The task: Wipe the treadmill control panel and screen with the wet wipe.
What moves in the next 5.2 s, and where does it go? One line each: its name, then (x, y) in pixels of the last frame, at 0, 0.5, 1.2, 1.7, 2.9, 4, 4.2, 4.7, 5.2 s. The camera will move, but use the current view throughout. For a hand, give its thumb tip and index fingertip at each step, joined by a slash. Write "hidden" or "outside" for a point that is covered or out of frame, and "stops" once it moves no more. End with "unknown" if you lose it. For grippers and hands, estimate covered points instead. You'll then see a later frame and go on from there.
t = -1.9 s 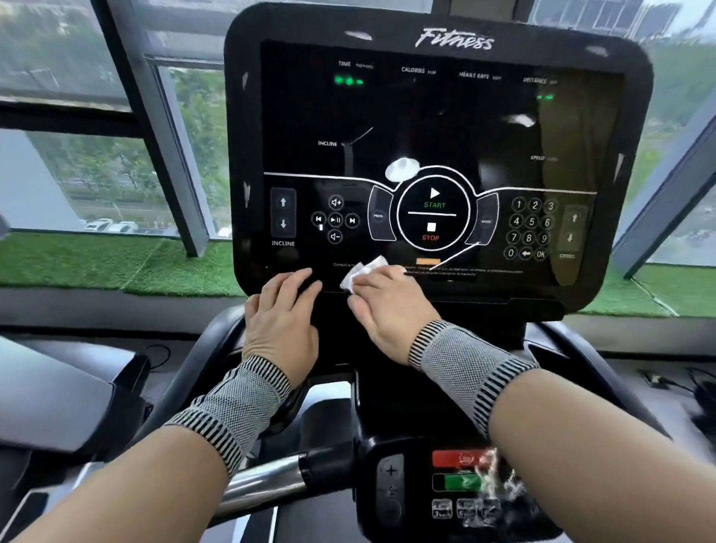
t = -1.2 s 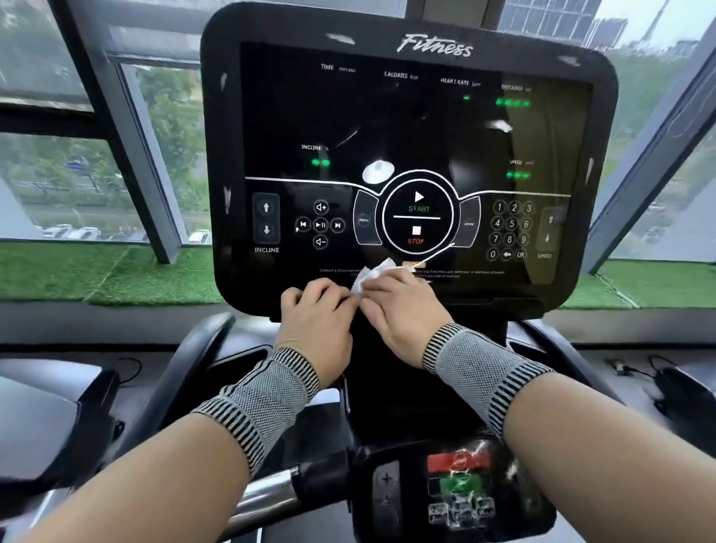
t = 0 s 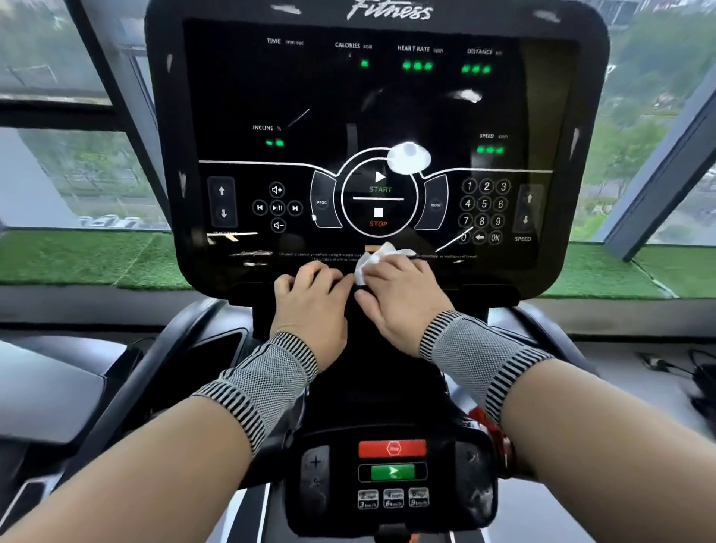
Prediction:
white wet wipe: (380, 261) (432, 263) (454, 261) (477, 264) (551, 267) (563, 204) (567, 208) (552, 207) (527, 197)
left hand: (337, 316)/(345, 280) (359, 303)/(369, 262) (394, 312)/(406, 274) (417, 309)/(431, 276) (464, 311)/(479, 273) (510, 259)/(485, 237) (514, 258)/(488, 234) (506, 256)/(477, 228) (491, 255)/(465, 225)
right hand: (359, 290)/(361, 279) (413, 290)/(417, 282) (434, 285)/(430, 276) (468, 285)/(453, 276) (544, 285)/(521, 273) (542, 237)/(550, 201) (544, 244)/(549, 207) (533, 253)/(535, 211) (498, 243)/(507, 197)

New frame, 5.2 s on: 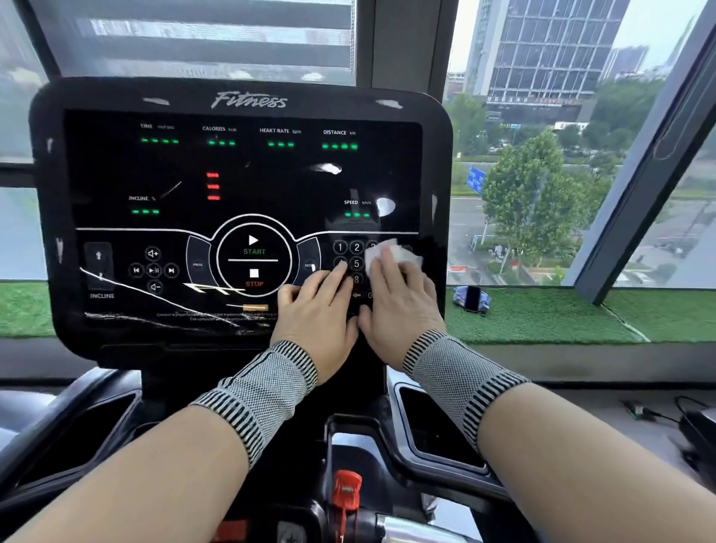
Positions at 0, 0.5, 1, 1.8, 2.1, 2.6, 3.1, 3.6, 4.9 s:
white wet wipe: (389, 257) (398, 257) (381, 249) (391, 293) (386, 308) (386, 301) (342, 259) (319, 249) (312, 317)
left hand: (355, 314)/(343, 284) (317, 308)/(313, 262) (308, 317)/(308, 269) (315, 339)/(316, 298) (312, 350)/(313, 307) (308, 337)/(308, 292) (293, 315)/(292, 267) (278, 318)/(280, 273) (267, 346)/(269, 300)
right hand: (362, 302)/(376, 257) (361, 291)/(389, 248) (349, 282)/(374, 239) (354, 320)/(387, 287) (352, 337)/(381, 303) (346, 324)/(383, 295) (314, 289)/(341, 249) (298, 281)/(319, 241) (275, 356)/(314, 309)

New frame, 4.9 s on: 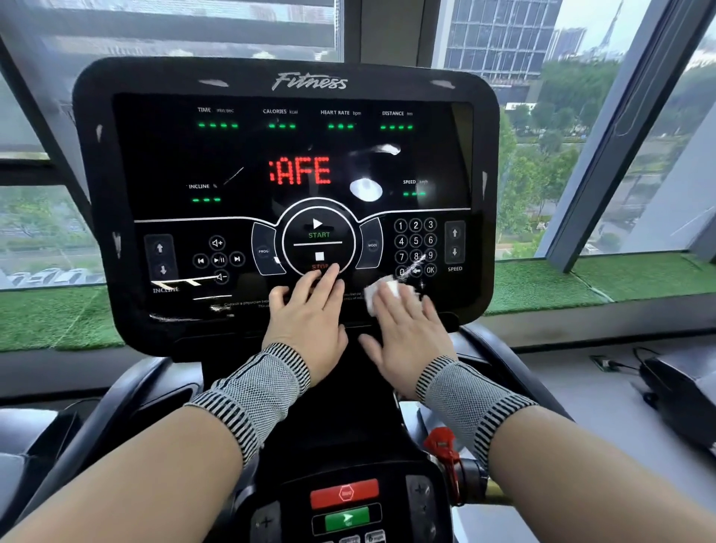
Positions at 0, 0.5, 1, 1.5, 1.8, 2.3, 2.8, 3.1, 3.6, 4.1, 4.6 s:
white wet wipe: (385, 293) (360, 277) (351, 238) (349, 262) (365, 285) (333, 296) (334, 259) (342, 235) (313, 216) (313, 249) (307, 302)
left hand: (339, 325)/(333, 282) (325, 304)/(316, 257) (316, 296)/(308, 248) (315, 300)/(306, 252) (310, 311)/(303, 262) (297, 312)/(294, 262) (289, 297)/(281, 244) (290, 295)/(282, 243) (287, 298)/(280, 244) (283, 305)/(276, 251) (281, 331)/(275, 281)
right hand: (362, 332)/(378, 287) (337, 316)/(353, 266) (325, 273)/(347, 228) (329, 300)/(347, 253) (333, 320)/(362, 277) (310, 335)/(332, 286) (307, 294)/(335, 247) (305, 270)/(338, 224) (294, 250)/(309, 205) (292, 288)/(309, 241) (281, 348)/(296, 296)

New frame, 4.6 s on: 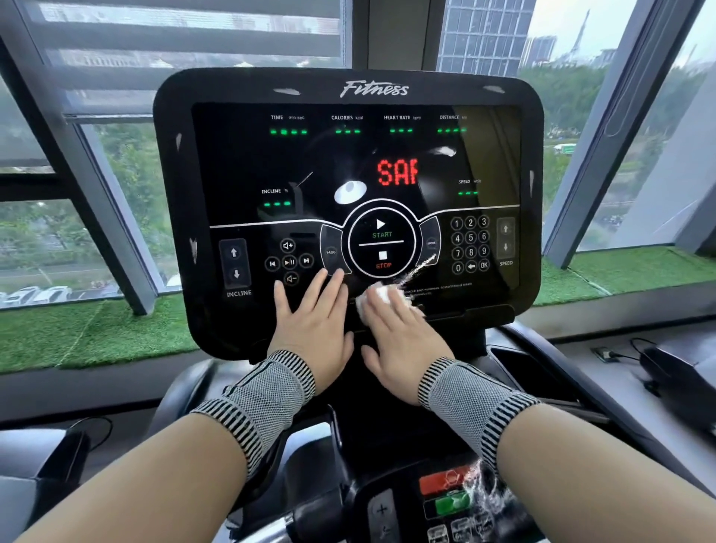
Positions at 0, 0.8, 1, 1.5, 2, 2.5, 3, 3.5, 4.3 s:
white wet wipe: (378, 300) (360, 237) (374, 215) (356, 259) (359, 290) (339, 271) (335, 239) (306, 250) (312, 244)
left hand: (354, 329)/(342, 282) (329, 303)/(312, 253) (324, 300)/(304, 251) (326, 304)/(306, 256) (312, 330)/(300, 280) (288, 325)/(277, 274) (275, 308)/(262, 255) (272, 308)/(258, 256) (245, 328)/(233, 288)
right hand: (361, 345)/(362, 295) (334, 279)/(349, 226) (345, 261)/(362, 212) (340, 307)/(342, 256) (326, 334)/(346, 285) (304, 311)/(329, 263) (291, 274)/(324, 228) (281, 294)/(298, 241) (270, 280)/(302, 232)

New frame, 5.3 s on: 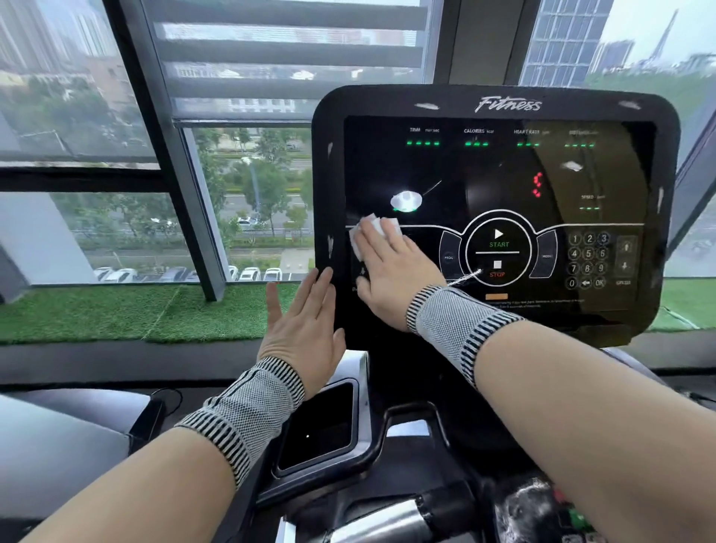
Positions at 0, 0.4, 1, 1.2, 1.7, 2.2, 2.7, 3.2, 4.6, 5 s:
white wet wipe: (373, 234) (366, 256) (366, 232) (362, 222) (365, 190) (371, 194) (365, 132) (395, 133) (370, 154) (377, 173)
left hand: (341, 321)/(329, 278) (345, 310)/(332, 262) (343, 265)/(332, 217) (340, 259)/(330, 212) (340, 224)/(341, 175) (343, 223)/(345, 171) (355, 216)/(355, 170) (352, 219)/(356, 170) (345, 224)/(344, 177) (340, 230)/(339, 187)
right hand: (358, 276)/(359, 227) (355, 298)/(350, 251) (351, 283)/(349, 231) (353, 267)/(350, 219) (349, 234)/(350, 183) (358, 239)/(355, 196) (353, 164)/(357, 119) (358, 159)/(381, 117) (355, 192)/(357, 143) (361, 215)/(362, 166)

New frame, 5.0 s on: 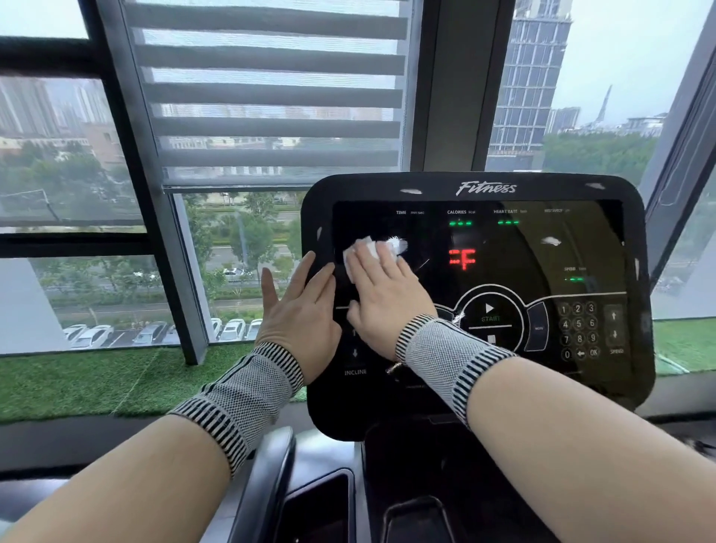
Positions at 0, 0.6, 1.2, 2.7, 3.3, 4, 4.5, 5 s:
white wet wipe: (367, 255) (387, 270) (376, 283) (441, 311) (453, 316) (450, 312) (433, 325) (444, 347)
left hand: (331, 313)/(329, 268) (342, 312)/(342, 264) (339, 313)/(342, 270) (443, 289)/(434, 291) (402, 284)/(405, 286) (429, 302)/(430, 299) (424, 311)/(433, 309) (456, 310)/(459, 324)
right hand: (352, 297)/(352, 248) (374, 311)/(375, 259) (399, 302)/(383, 283) (436, 307)/(442, 309) (479, 292)/(486, 290) (472, 292)/(468, 288) (452, 306)/(451, 312) (457, 282)/(456, 285)

